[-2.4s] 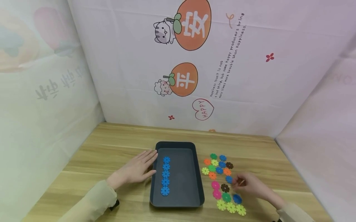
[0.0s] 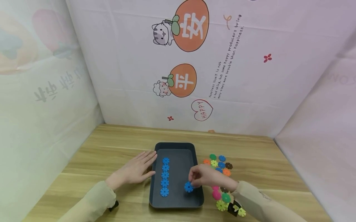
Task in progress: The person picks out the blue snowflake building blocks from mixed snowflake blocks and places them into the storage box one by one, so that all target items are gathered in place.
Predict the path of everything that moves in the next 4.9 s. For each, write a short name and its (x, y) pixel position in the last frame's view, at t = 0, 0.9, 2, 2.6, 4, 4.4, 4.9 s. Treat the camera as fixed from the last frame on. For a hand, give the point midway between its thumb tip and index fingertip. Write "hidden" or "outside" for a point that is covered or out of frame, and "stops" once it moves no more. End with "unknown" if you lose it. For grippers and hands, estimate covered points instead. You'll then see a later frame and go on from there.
blue snowflake block: (189, 187) (183, 191) stops
blue snowflake block: (229, 180) (229, 180) (229, 180) (229, 180) (227, 177) (211, 171) (188, 175)
right hand: (195, 184) (188, 186) (221, 175) (235, 180) (233, 175) (216, 169) (194, 172)

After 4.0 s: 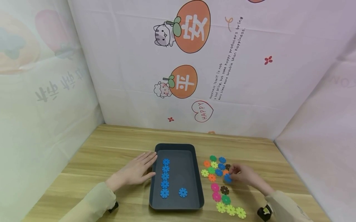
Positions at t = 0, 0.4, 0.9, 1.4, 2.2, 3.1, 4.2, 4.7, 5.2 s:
blue snowflake block: (228, 178) (211, 172) (188, 177) (185, 183) (182, 184) stops
right hand: (234, 176) (216, 171) (194, 173) (189, 178) (187, 180) (213, 163) (226, 160) (227, 159) (224, 157)

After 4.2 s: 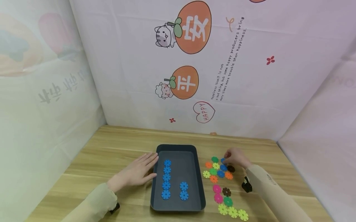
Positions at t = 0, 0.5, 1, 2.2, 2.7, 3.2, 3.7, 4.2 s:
blue snowflake block: (224, 160) (223, 160) (220, 159) (186, 176) (185, 177) stops
right hand: (228, 161) (229, 160) (225, 158) (191, 172) (189, 174) (188, 173) (192, 169) (212, 164)

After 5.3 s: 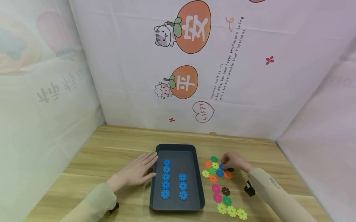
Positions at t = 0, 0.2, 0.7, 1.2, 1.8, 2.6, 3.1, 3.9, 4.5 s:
blue snowflake block: (222, 166) (222, 166) (222, 165) (217, 162) (198, 162) (183, 168) stops
right hand: (226, 167) (226, 167) (227, 166) (222, 160) (203, 159) (188, 164) (187, 165) (192, 160) (215, 165)

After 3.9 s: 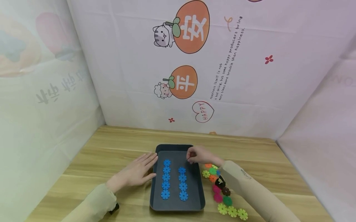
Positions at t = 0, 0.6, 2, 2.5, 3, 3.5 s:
blue snowflake block: (219, 173) (219, 173) (220, 174) (210, 163) (193, 159) hidden
right hand: (192, 161) (215, 165) (224, 170) (214, 161) (198, 156) unknown

